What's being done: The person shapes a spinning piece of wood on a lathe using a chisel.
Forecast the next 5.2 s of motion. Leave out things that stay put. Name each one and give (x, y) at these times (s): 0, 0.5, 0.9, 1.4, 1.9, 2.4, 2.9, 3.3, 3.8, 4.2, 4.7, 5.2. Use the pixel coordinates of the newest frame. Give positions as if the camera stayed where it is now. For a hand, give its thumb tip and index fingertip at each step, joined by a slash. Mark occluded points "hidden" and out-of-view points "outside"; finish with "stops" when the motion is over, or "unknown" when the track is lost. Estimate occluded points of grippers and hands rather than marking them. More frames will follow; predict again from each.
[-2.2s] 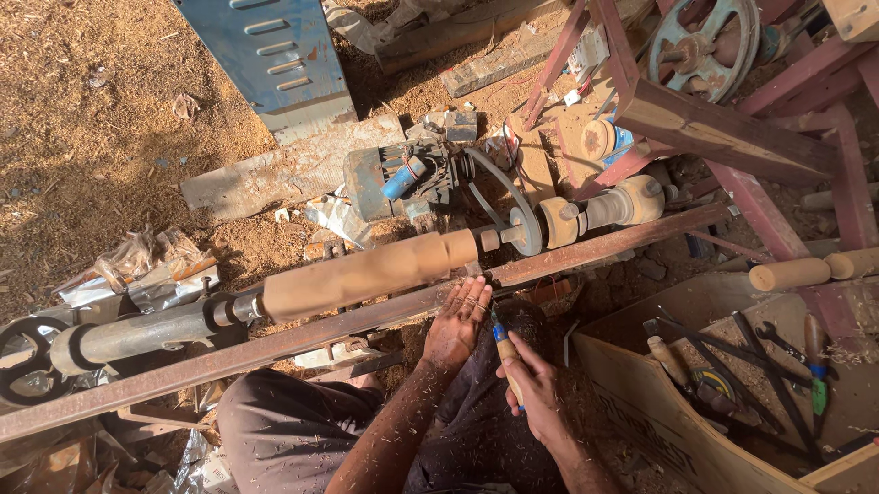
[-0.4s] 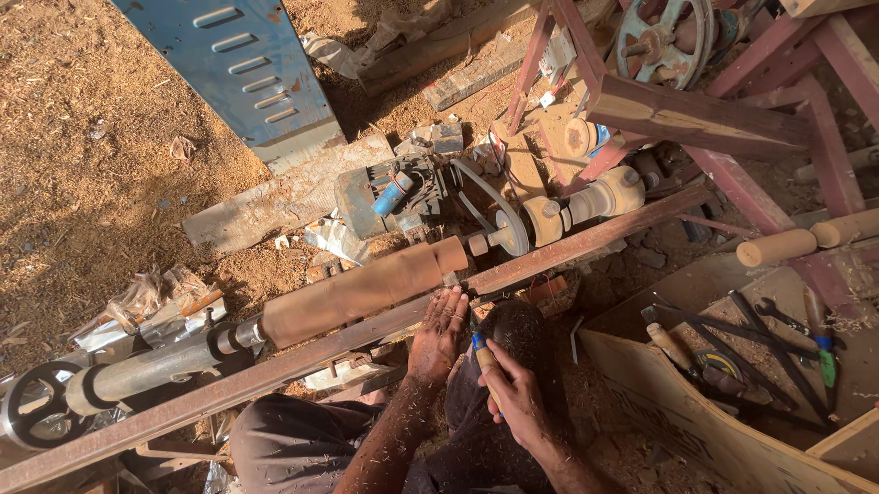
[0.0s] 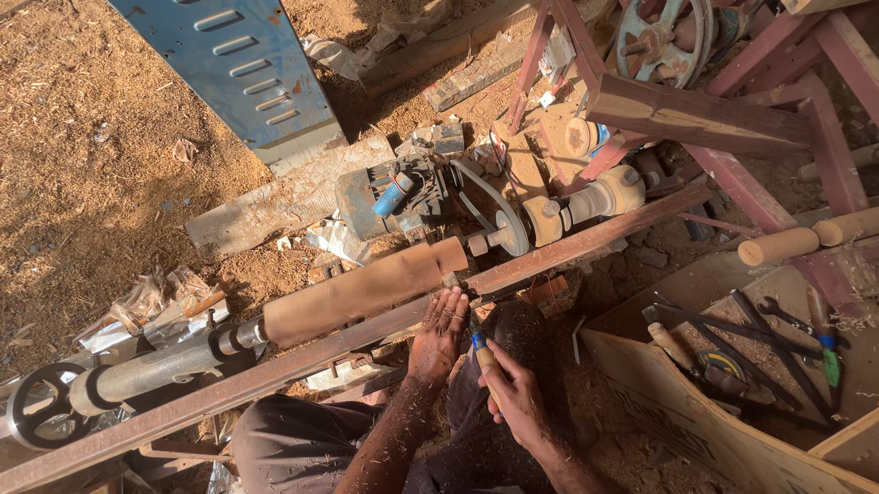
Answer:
chisel with wooden handle and blue collar: (478, 342) (478, 342) (478, 342) (477, 340) (481, 339) (484, 338) (493, 334) (488, 336) (483, 340) (478, 344) (476, 345) (504, 348)
left hand: (458, 327)/(462, 293) (457, 326)/(463, 294) (452, 327)/(463, 293) (458, 330)/(461, 291) (458, 327)/(463, 290) (459, 328)/(467, 289) (468, 321)/(475, 286) (466, 323)/(472, 288) (460, 329)/(467, 290) (454, 333)/(461, 294) (447, 332)/(461, 294) (472, 338)/(476, 305)
right hand: (487, 370)/(491, 342) (487, 370)/(491, 343) (487, 372)/(490, 343) (488, 368)/(490, 340) (490, 368)/(493, 338) (496, 367)/(499, 339) (505, 363)/(506, 335) (501, 365)/(502, 336) (495, 369)/(497, 339) (490, 373)/(493, 344) (487, 375)/(490, 346) (508, 379)/(513, 349)

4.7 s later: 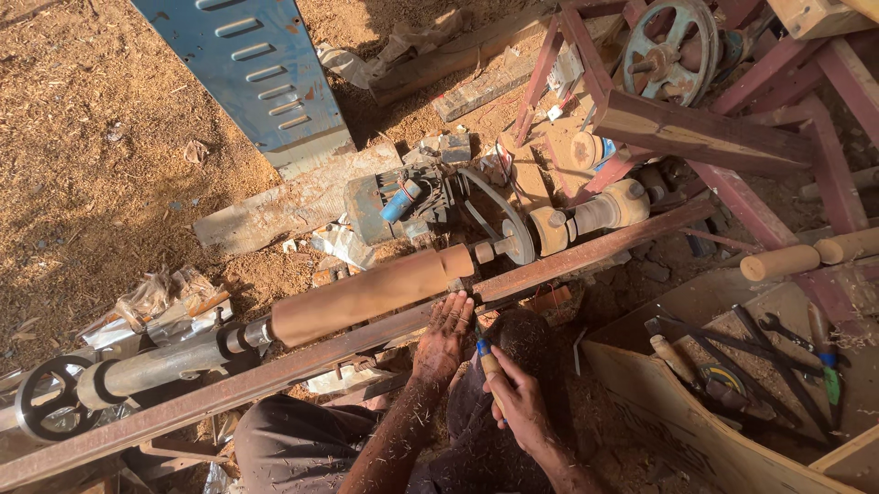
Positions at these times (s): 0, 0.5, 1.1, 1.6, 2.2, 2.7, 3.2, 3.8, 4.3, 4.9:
chisel with wooden handle and blue collar: (482, 347) (509, 351) (566, 366) (567, 365) (566, 365) (603, 365) (526, 366) (490, 345) (485, 344) (477, 347)
left hand: (453, 334)/(468, 296) (478, 341)/(483, 308) (506, 287)/(477, 251) (512, 282)/(476, 247) (511, 280)/(478, 244) (504, 318)/(508, 282) (496, 364)/(493, 326) (471, 345)/(480, 306) (472, 340)/(476, 305) (462, 344)/(469, 307)
right hand: (492, 378)/(495, 349) (513, 382)/(518, 353) (569, 401)/(577, 374) (571, 399)/(577, 373) (570, 399)/(577, 372) (596, 395)/(608, 375) (537, 397)/(543, 367) (496, 373)/(501, 346) (491, 373)/(497, 345) (483, 376)/(489, 348)

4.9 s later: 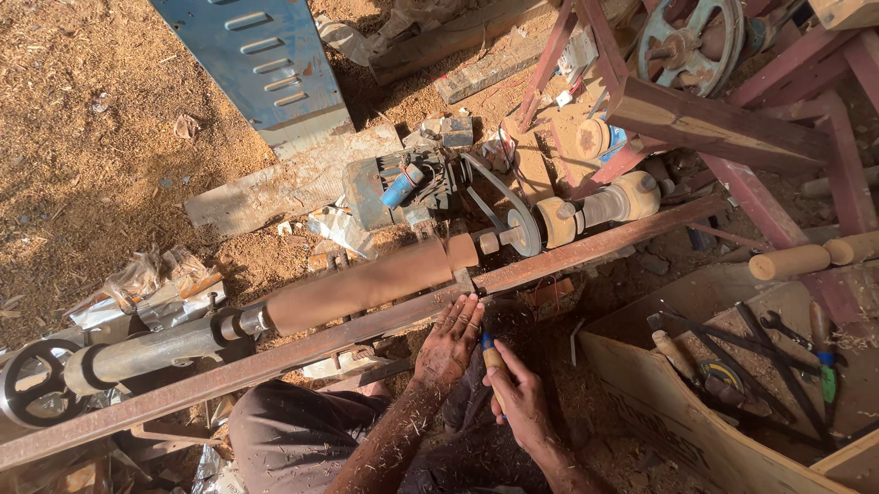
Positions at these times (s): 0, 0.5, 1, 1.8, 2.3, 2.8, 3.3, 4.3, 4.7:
chisel with wooden handle and blue collar: (486, 342) (486, 341) (490, 340) (500, 337) (507, 335) (526, 355) (618, 365) (774, 375) hidden
left hand: (471, 338)/(479, 301) (473, 336)/(479, 300) (476, 337)/(482, 299) (484, 332)/(493, 296) (494, 327)/(501, 294) (474, 365)/(478, 367) (444, 412)/(435, 401) (433, 419)/(426, 413) (428, 424)/(422, 417)
right hand: (493, 372)/(499, 343) (493, 371)/(498, 342) (496, 369)/(502, 341) (508, 367)/(512, 339) (517, 365)/(520, 337) (535, 386)/(538, 357) (613, 394)/(611, 377) (731, 332)/(735, 313) (739, 323)/(754, 308)

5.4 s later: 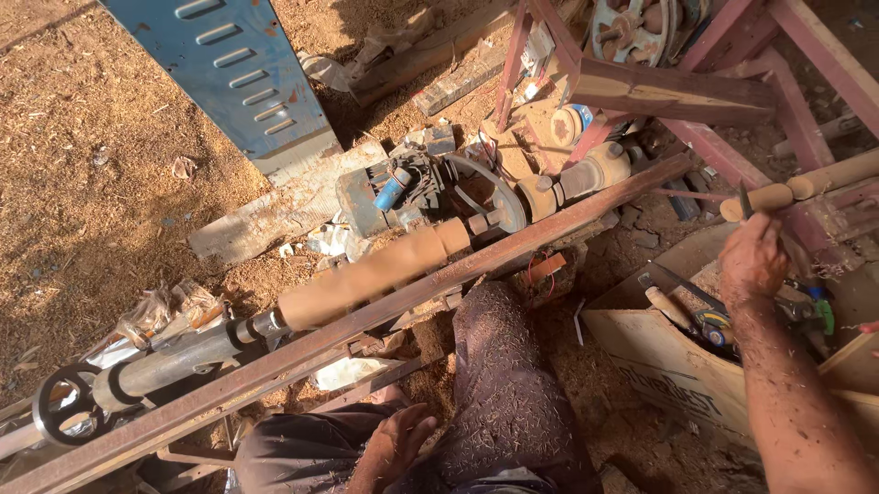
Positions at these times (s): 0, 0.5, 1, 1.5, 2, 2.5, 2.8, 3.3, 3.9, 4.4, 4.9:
long dark metal file-like turning tool: (751, 233) (584, 365) (478, 436) (505, 376) (518, 329) (520, 327) stops
left hand: (432, 417)/(420, 408) (416, 430)/(417, 412) (431, 418)/(446, 411) (486, 328)/(494, 333) (483, 309)/(488, 275) (500, 306)/(484, 264) stops
right hand: (748, 222)/(753, 231) (574, 317)/(571, 300) (490, 449)/(487, 441) (530, 408)/(521, 376) (534, 345)/(524, 322) stops

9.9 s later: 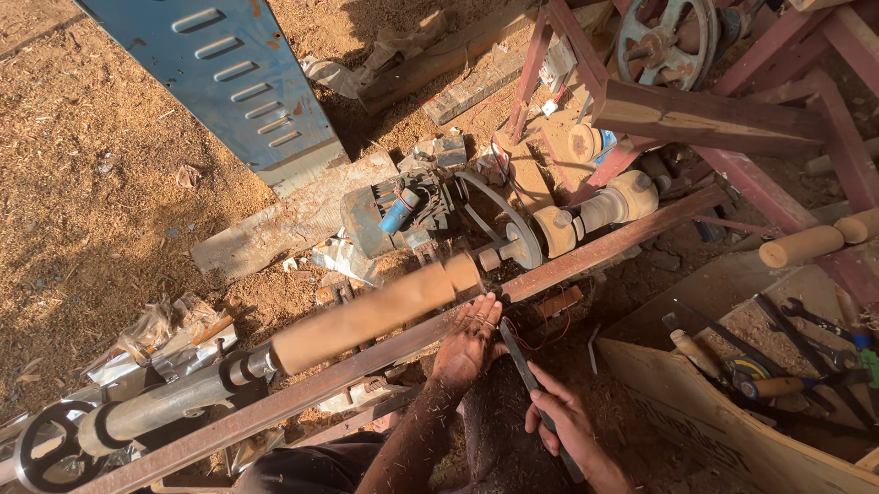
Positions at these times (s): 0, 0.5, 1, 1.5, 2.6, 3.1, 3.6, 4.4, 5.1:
right hand: (537, 394)/(531, 364) (540, 392)/(533, 362) (548, 384)/(538, 355) (533, 392)/(529, 362) (546, 388)/(538, 360) (537, 391)/(532, 361) (552, 381)/(543, 354) (547, 382)/(539, 353) (540, 384)/(534, 356)

